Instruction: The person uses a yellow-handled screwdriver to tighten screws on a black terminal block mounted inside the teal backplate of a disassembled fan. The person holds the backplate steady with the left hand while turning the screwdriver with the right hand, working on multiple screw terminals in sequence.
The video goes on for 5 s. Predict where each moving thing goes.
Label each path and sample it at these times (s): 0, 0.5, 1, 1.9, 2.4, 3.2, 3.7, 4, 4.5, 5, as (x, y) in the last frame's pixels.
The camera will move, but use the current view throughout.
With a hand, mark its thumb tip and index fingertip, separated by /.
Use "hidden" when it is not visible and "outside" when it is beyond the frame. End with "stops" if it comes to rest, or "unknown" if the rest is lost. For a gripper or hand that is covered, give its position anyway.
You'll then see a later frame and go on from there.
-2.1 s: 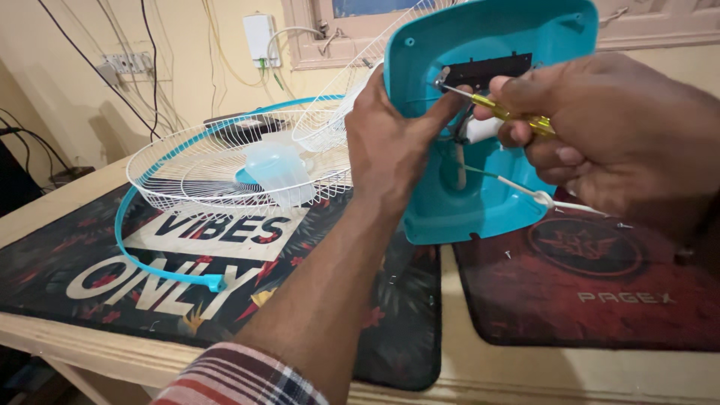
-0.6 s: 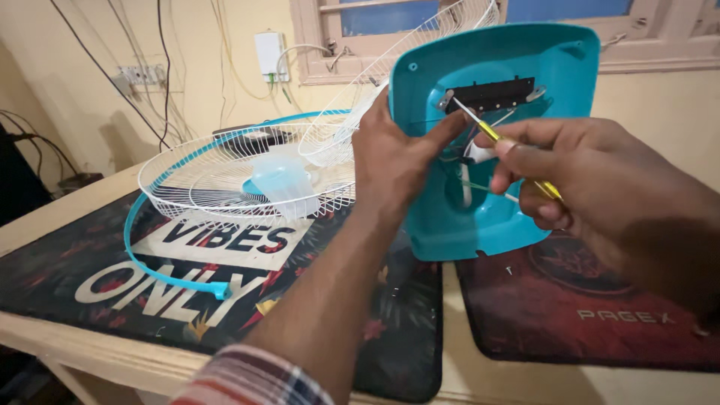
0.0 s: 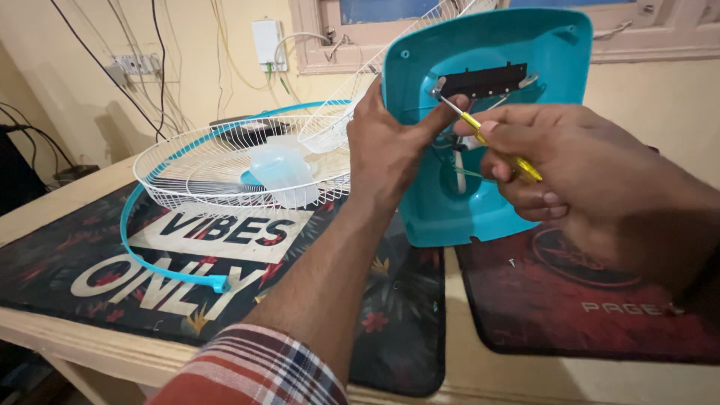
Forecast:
yellow-handled screwdriver: (489, 136) (489, 139) (497, 138) (495, 138) (489, 107) (489, 116) (502, 135) (502, 136) (501, 135) (503, 118)
right hand: (488, 124)/(480, 158) (490, 118)/(471, 143) (501, 118)/(466, 141) (498, 119)/(459, 137) (501, 97)/(496, 104) (501, 131)/(506, 112) (507, 111)/(472, 135) (505, 110)/(470, 136) (505, 112)/(473, 136) (512, 103)/(499, 122)

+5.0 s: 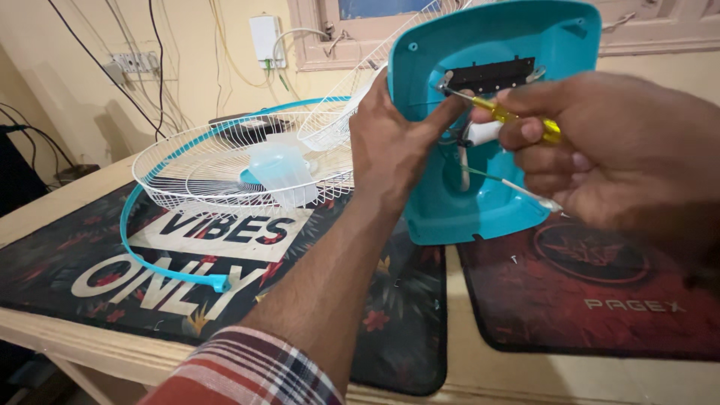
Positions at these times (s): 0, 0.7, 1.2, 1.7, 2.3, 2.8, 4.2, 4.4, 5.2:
yellow-handled screwdriver: (504, 114) (499, 100) (511, 131) (503, 128) (495, 109) (514, 130) (574, 208) stops
teal plastic fan base: (491, 121) (488, 122) (487, 120) (489, 120) (489, 123) (487, 121) (484, 120) (479, 121) (470, 99)
left hand: (464, 101)/(432, 79) (462, 99)/(430, 75) (465, 97)/(434, 79) (468, 98)/(432, 84) (464, 104)/(432, 81) (465, 101)/(428, 82) (459, 99)/(426, 81) (458, 93)/(423, 75) (451, 70)/(414, 59)
right hand: (512, 98)/(499, 118) (482, 117)/(494, 95) (515, 109)/(480, 133) (500, 105)/(463, 126) (492, 108)/(491, 114) (515, 143)/(514, 128) (571, 117)/(572, 119) (508, 124)/(502, 124) (465, 59)/(470, 57)

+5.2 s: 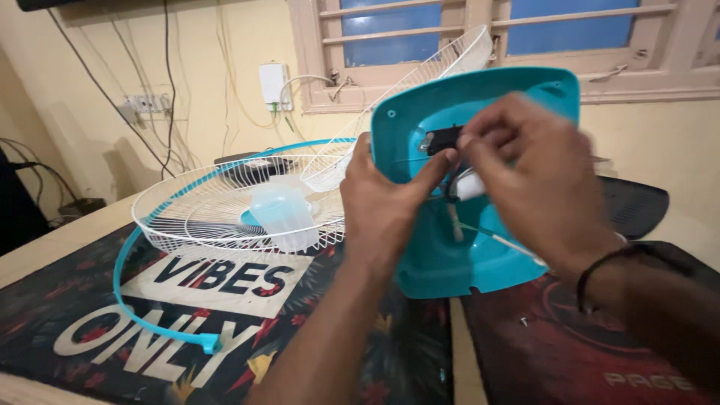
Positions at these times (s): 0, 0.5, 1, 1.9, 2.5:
left hand: (453, 155)/(415, 138) (455, 170)/(376, 129) (446, 164)/(422, 151) (439, 163)/(423, 154) (434, 173)/(416, 165)
right hand: (466, 143)/(471, 139) (482, 138)/(517, 73) (478, 139)/(525, 72) (473, 148)/(520, 79) (470, 148)/(517, 85)

